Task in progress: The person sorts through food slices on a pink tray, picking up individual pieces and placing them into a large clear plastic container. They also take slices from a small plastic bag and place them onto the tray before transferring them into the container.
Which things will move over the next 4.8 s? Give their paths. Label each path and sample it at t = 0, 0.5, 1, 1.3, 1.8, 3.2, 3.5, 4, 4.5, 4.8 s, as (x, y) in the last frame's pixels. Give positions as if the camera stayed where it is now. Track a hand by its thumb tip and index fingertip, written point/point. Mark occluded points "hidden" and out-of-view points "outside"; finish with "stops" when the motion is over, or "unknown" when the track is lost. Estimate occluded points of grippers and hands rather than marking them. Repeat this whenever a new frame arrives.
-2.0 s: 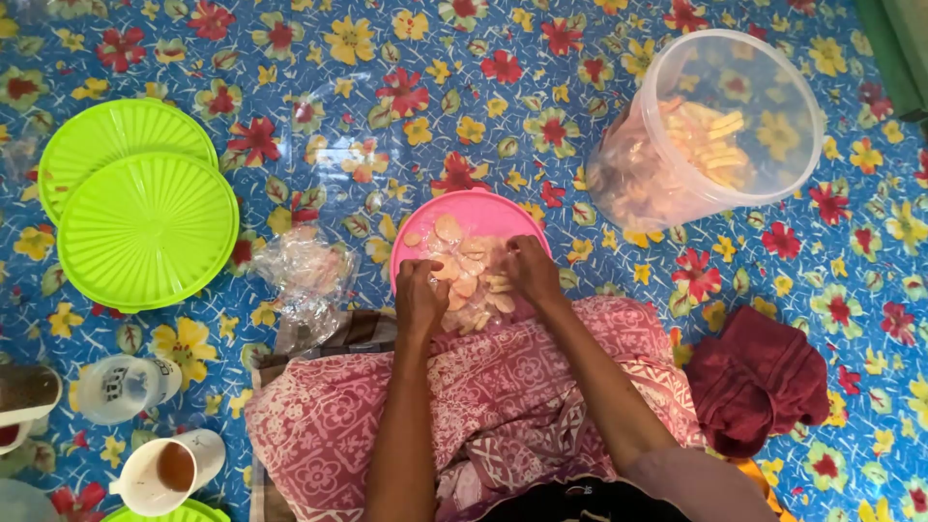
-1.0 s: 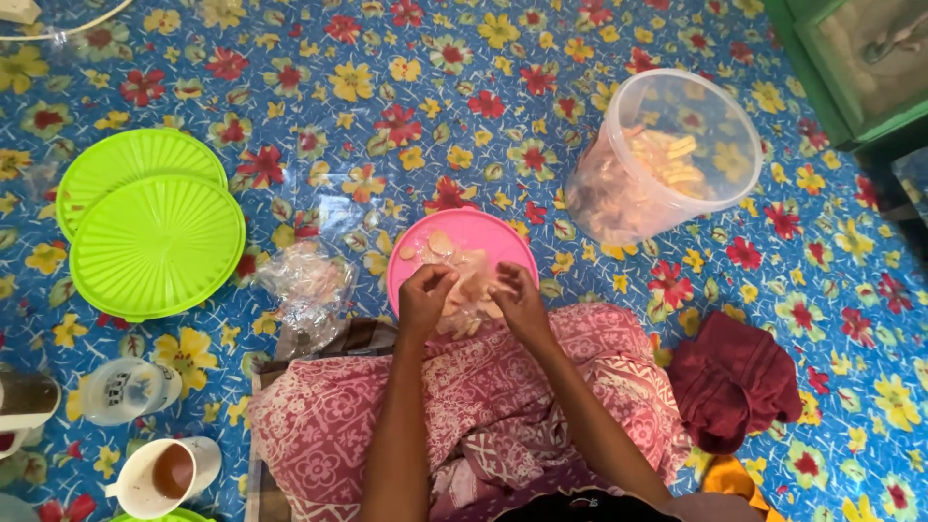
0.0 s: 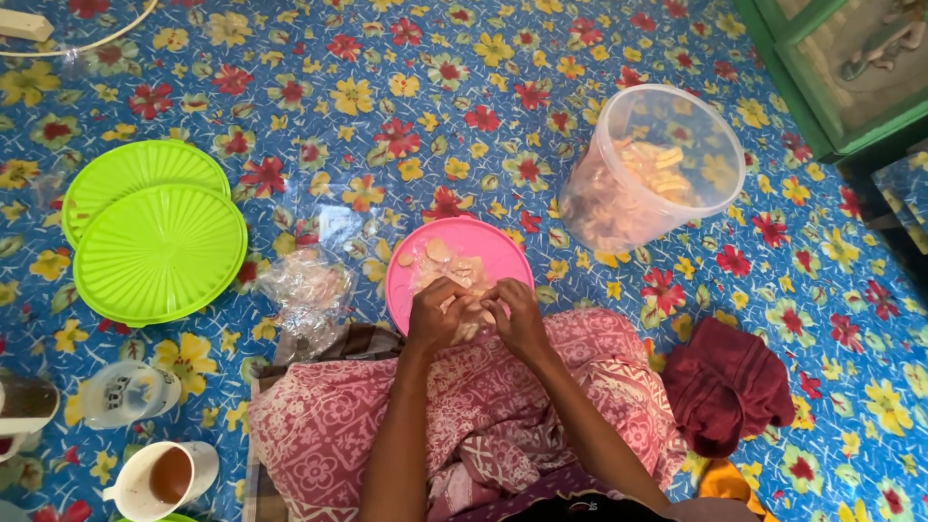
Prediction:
small clear packet of snack slices: (474, 303) (478, 298) (472, 293) (472, 291) (477, 293) (475, 301) (476, 299) (480, 293) (515, 234) (632, 158)
left hand: (473, 298)/(471, 298) (465, 285)/(463, 287) (471, 286)/(469, 287) (472, 284)/(469, 287) (463, 282)/(462, 285) (472, 293)/(470, 295) (468, 288)/(466, 290) (466, 280)/(466, 284) (449, 260)/(454, 251) (448, 261)/(453, 253)
right hand: (483, 303)/(484, 301) (494, 296)/(498, 297) (476, 297)/(478, 293) (477, 293)/(479, 292) (492, 297)/(494, 299) (485, 304)/(487, 302) (491, 302)/(493, 301) (494, 297)/(498, 298) (545, 239)/(545, 241) (670, 162)/(672, 166)

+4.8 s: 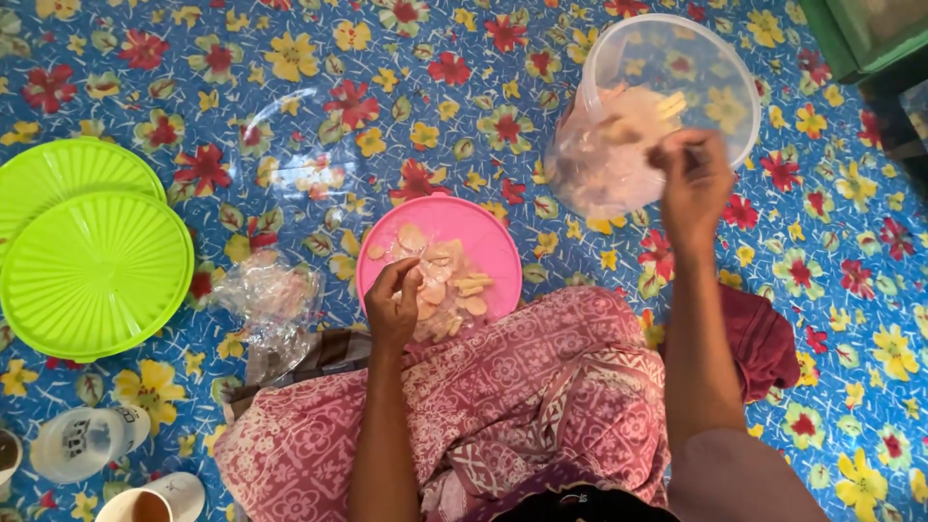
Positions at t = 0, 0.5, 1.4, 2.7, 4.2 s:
left hand: (413, 270)/(418, 259) (407, 274)/(413, 264) (410, 298)/(404, 281) (409, 290)/(403, 277) (409, 278)/(403, 266)
right hand: (667, 136)/(669, 141) (718, 152)/(741, 131) (541, 286)/(539, 278) (467, 264)/(466, 250) (474, 253)/(473, 246)

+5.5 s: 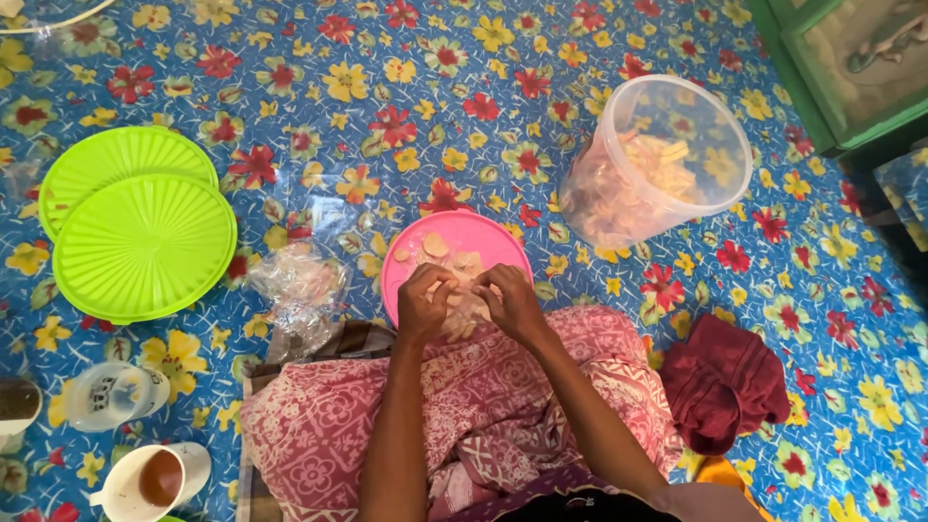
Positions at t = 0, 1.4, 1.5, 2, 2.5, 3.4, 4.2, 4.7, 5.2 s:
small clear packet of pale chips: (463, 296) (454, 285) (455, 285) (457, 290) (464, 293) (457, 289) (465, 283) (483, 272) (636, 194)
left hand: (457, 280)/(454, 283) (451, 272)/(449, 273) (451, 272)/(450, 275) (439, 270)/(439, 274) (436, 272)/(436, 275) (447, 270)/(445, 273) (446, 263)/(446, 263) (429, 256)/(433, 248) (425, 265)/(427, 258)
right hand: (472, 290)/(477, 289) (457, 279)/(461, 276) (457, 280)/(463, 277) (477, 283)/(483, 282) (497, 278)/(500, 277) (470, 281)/(473, 282) (488, 281)/(490, 279) (513, 274)/(512, 274) (687, 209)/(686, 208)

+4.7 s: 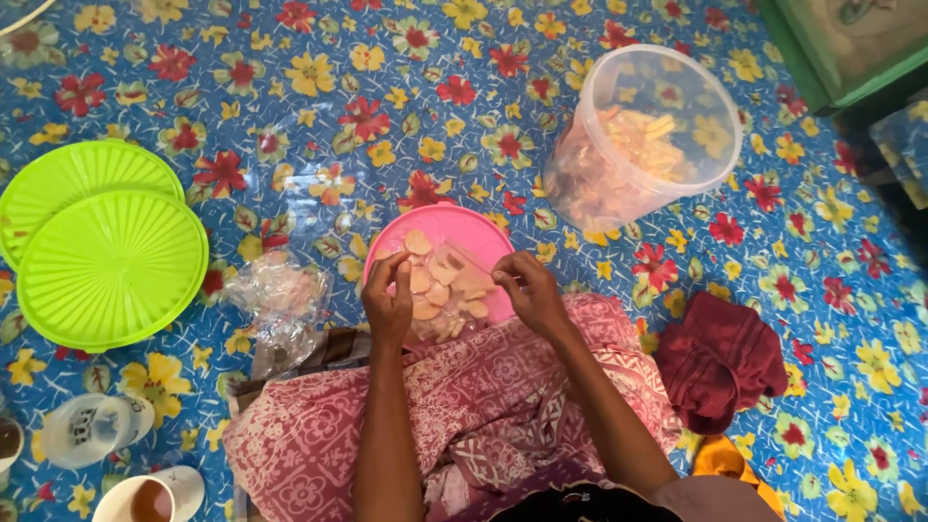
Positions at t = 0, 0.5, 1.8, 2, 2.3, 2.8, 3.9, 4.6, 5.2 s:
small clear packet of pale chips: (464, 273) (616, 185) hidden hidden hidden hidden hidden hidden hidden
small clear packet of yellow snack sticks: hidden (477, 287) (477, 287) (477, 287) (477, 287) (477, 287) (474, 291) (462, 281) (447, 288)
left hand: (405, 262)/(409, 253) (403, 270)/(405, 262) (386, 272)/(386, 258) (402, 288)/(391, 275) (412, 295)/(403, 281) (413, 296)/(405, 284) (416, 291)/(408, 279) (443, 281)/(432, 261) (431, 279)/(431, 271)
right hand: (495, 272)/(494, 273) (671, 198)/(669, 197) (656, 161)/(657, 162) (606, 224)/(609, 223) (547, 281)/(544, 273) (498, 287)/(491, 274) (486, 278)/(487, 271) (484, 268)/(485, 263) (464, 286)/(469, 269)

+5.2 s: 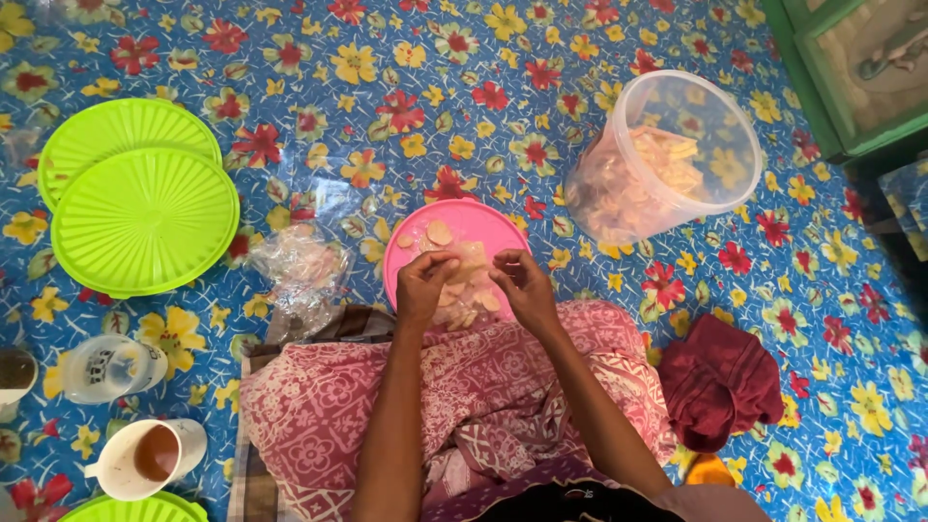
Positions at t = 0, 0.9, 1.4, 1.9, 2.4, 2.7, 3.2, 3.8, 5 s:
small clear packet of yellow snack sticks: (473, 271) (474, 272) (467, 277) (471, 277) (470, 288) (466, 291) (473, 287) (483, 279) (698, 156)
left hand: (457, 263)/(457, 255) (469, 266)/(467, 261) (469, 267)/(467, 265) (457, 260)/(456, 262) (474, 278)/(471, 275) (473, 278)/(471, 277) (465, 273)/(462, 274) (467, 268)/(466, 271) (462, 253)/(464, 253)
right hand: (489, 273)/(495, 257) (482, 273)/(487, 261) (471, 270)/(473, 268) (489, 274)/(491, 275) (475, 284)/(474, 274) (474, 281)/(476, 279) (486, 285)/(488, 286) (493, 283)/(497, 284) (758, 155)/(757, 147)

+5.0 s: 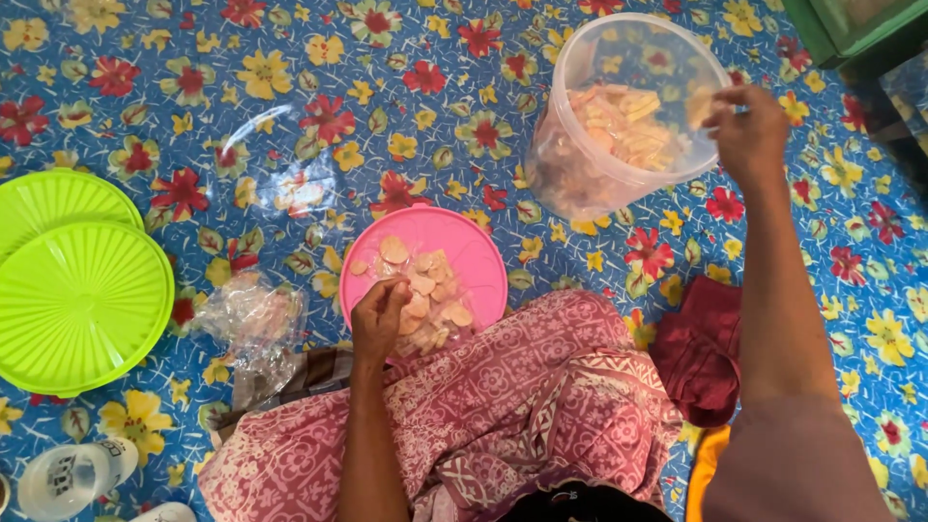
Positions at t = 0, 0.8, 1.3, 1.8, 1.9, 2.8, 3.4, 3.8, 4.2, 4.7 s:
small clear packet of snack pieces: hidden hidden hidden (455, 285) (454, 285) (423, 289) (423, 322) (421, 327) (419, 328) (428, 315)
left hand: (402, 287)/(407, 283) (382, 283)/(386, 277) (379, 288)/(383, 282) (384, 288)/(387, 281) (384, 287)/(387, 281) (404, 291)/(396, 279) (424, 309)/(421, 306) (420, 309)/(416, 311) (420, 312)/(417, 314) (410, 303)/(408, 306)
right hand: (719, 108)/(717, 98) (490, 293)/(483, 284) (467, 287)/(470, 271) (463, 282)/(463, 269) (463, 281)/(464, 269) (443, 277)/(443, 273) (425, 317)/(425, 305) (427, 317)/(425, 311) (426, 317)/(426, 315) (442, 309)/(447, 309)

